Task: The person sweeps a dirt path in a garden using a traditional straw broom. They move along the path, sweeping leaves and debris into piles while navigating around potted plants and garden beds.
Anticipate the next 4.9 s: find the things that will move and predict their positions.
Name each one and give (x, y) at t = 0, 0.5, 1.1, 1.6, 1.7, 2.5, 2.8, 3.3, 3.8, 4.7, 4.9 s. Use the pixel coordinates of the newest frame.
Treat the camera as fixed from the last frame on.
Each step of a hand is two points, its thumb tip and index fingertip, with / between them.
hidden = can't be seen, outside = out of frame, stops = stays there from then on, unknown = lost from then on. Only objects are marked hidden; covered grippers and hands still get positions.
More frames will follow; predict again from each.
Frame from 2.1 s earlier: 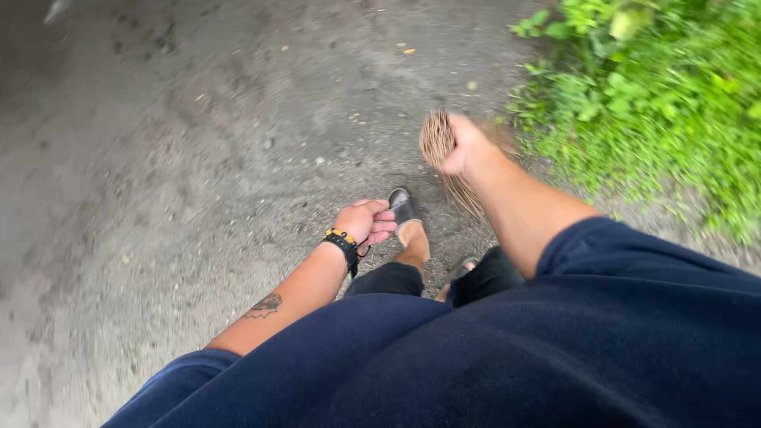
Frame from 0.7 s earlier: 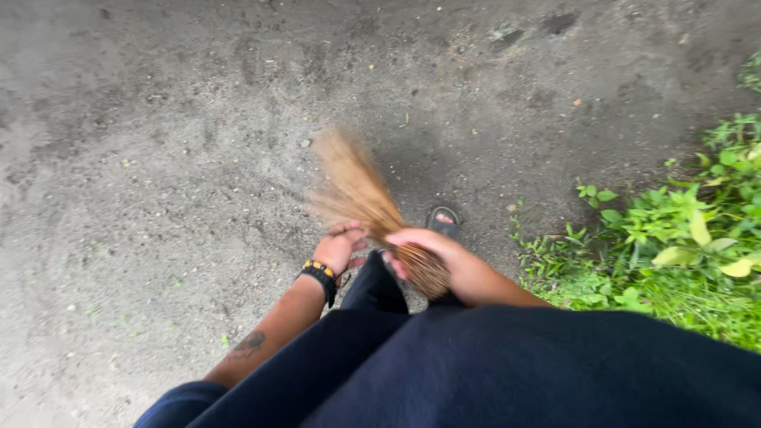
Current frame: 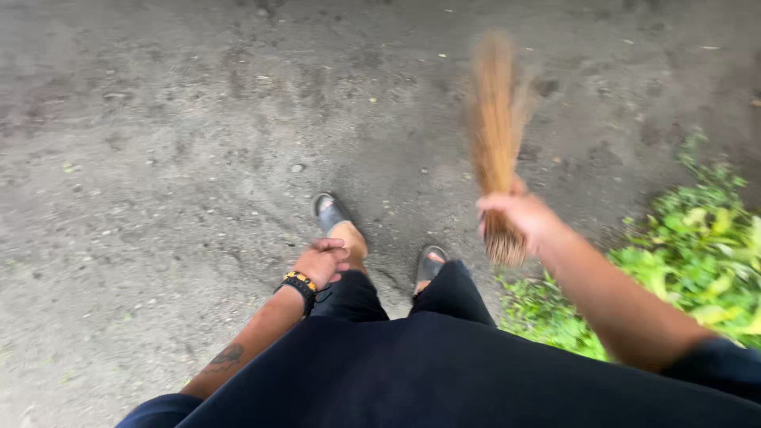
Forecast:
straw hand broom: (497, 149) (303, 118) (126, 110) outside outside outside outside outside outside outside outside
left hand: (344, 251)/(345, 244) (241, 224)/(246, 212) (182, 162)/(187, 161) (229, 49)/(238, 50) (220, 31)/(229, 34) outside outside outside outside outside outside
right hand: (481, 199)/(490, 183) (341, 107)/(336, 127) (162, 117)/(168, 138) outside outside outside outside outside outside outside outside

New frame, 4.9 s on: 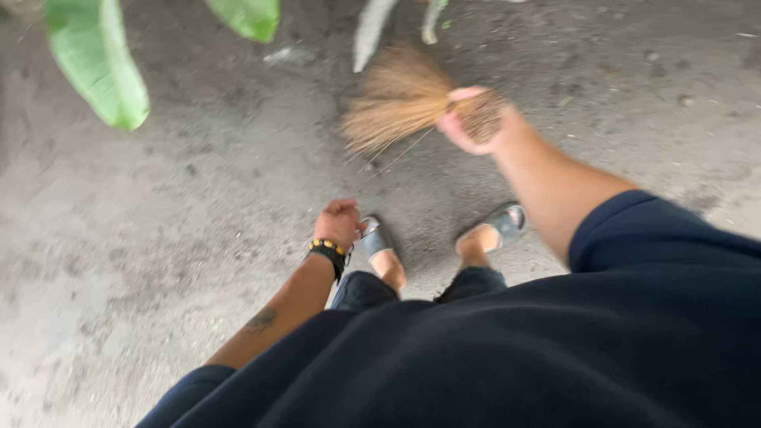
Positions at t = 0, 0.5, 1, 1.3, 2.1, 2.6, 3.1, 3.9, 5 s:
straw hand broom: (416, 105) (685, 126) outside outside outside outside outside outside outside
left hand: (355, 210)/(357, 202) (512, 181)/(510, 175) (592, 162)/(589, 157) (580, 113)/(578, 110) outside outside outside outside outside
right hand: (459, 97)/(450, 119) (657, 195)/(642, 192) outside outside outside outside outside outside outside

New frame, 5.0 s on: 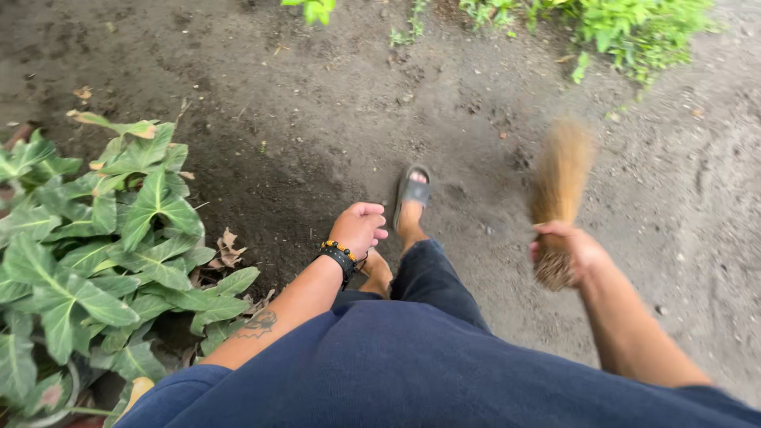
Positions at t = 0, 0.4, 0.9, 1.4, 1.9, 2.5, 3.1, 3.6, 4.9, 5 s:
straw hand broom: (560, 196) (418, 76) (672, 119) (487, 0) (572, 42) outside (136, 0) outside outside (69, 1)
left hand: (379, 217)/(381, 209) (361, 150)/(359, 146) (461, 111)/(458, 110) (437, 86)/(433, 84) (344, 69)/(348, 71) (209, 37)/(216, 36) (120, 80)/(127, 78) (106, 60)/(115, 58) (138, 56)/(140, 63) (122, 66)/(124, 74)
right hand: (540, 227)/(533, 234) (393, 113)/(393, 116) (644, 153)/(637, 168) (450, 38)/(458, 44) (550, 74)/(548, 91) outside outside outside outside outside

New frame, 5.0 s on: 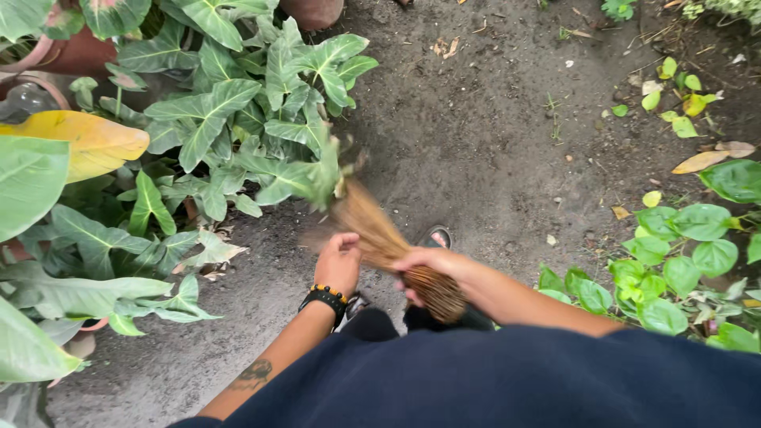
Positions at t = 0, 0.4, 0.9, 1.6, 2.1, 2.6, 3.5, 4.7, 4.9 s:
straw hand broom: (383, 244) (454, 111) (366, 44) outside (505, 12) outside outside (670, 33) (662, 90)
left hand: (353, 248)/(354, 238) (376, 213)/(376, 205) (344, 78)/(346, 69) (339, 26)/(336, 20) (403, 47)/(409, 46) (390, 28)/(396, 28) outside/(524, 2) outside outside
right hand: (397, 266)/(393, 268) (486, 108)/(478, 126) (378, 46)/(373, 60) outside (475, 85)/(491, 82) outside outside/(568, 6) (618, 53)/(605, 65) (651, 66)/(644, 77)

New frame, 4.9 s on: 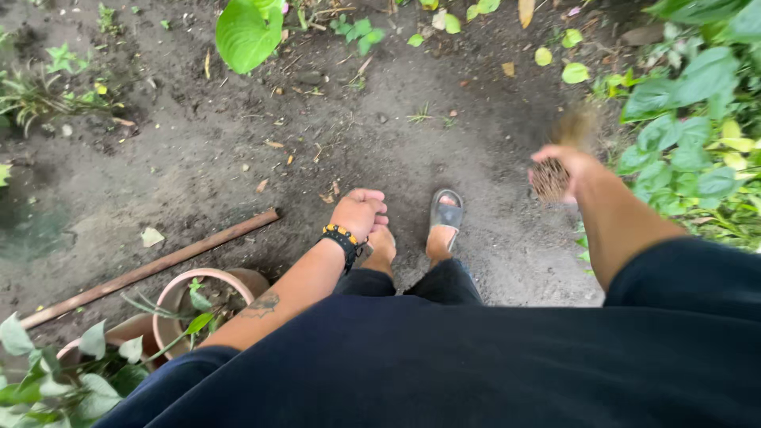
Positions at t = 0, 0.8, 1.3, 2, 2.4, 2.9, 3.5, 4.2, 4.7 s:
straw hand broom: (559, 160) (607, 112) (596, 108) (644, 56) (577, 30) (602, 4) outside (527, 0) (528, 35)
left hand: (375, 204)/(379, 199) (426, 177)/(426, 172) (471, 151)/(472, 146) (498, 139)/(497, 135) (501, 143)/(502, 139) (499, 135)/(500, 132) (485, 137)/(481, 135) (467, 146)/(465, 141) (412, 177)/(414, 170)
right hand: (529, 155)/(531, 159) (593, 84)/(587, 94) (625, 163)/(616, 152) (643, 105)/(644, 107) (592, 67)/(584, 56) (575, 31)/(570, 34) outside (519, 61)/(525, 59) (543, 97)/(534, 68)

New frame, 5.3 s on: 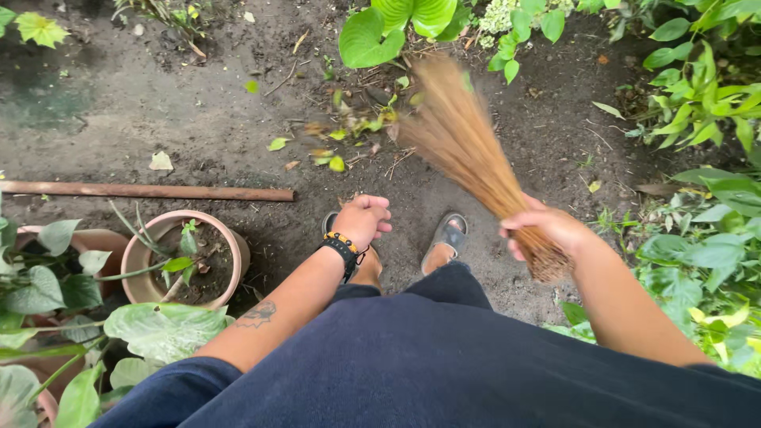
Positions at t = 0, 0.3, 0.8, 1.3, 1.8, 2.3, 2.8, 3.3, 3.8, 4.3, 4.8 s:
straw hand broom: (476, 160) (465, 147) (462, 167) (409, 157) (362, 113) (346, 161) (307, 79) (311, 142) (336, 110) (339, 65) outside
left hand: (380, 211)/(384, 206) (366, 225)/(371, 221) (366, 216)/(372, 211) (352, 215)/(358, 210) (361, 218)/(366, 214) (324, 224)/(330, 218) (313, 219)/(320, 212) (291, 219)/(294, 211) (334, 143)/(328, 140) (348, 135)/(341, 129) (334, 140)/(332, 135)
right hand: (505, 224)/(498, 195) (440, 171)/(444, 176) (441, 201)/(445, 195) (421, 195)/(419, 203) (385, 134)/(379, 148) (346, 123)/(334, 123) (335, 95)/(329, 119) (372, 137)/(380, 154) (355, 87)/(372, 103) (394, 61)/(392, 78) outside/(346, 8)

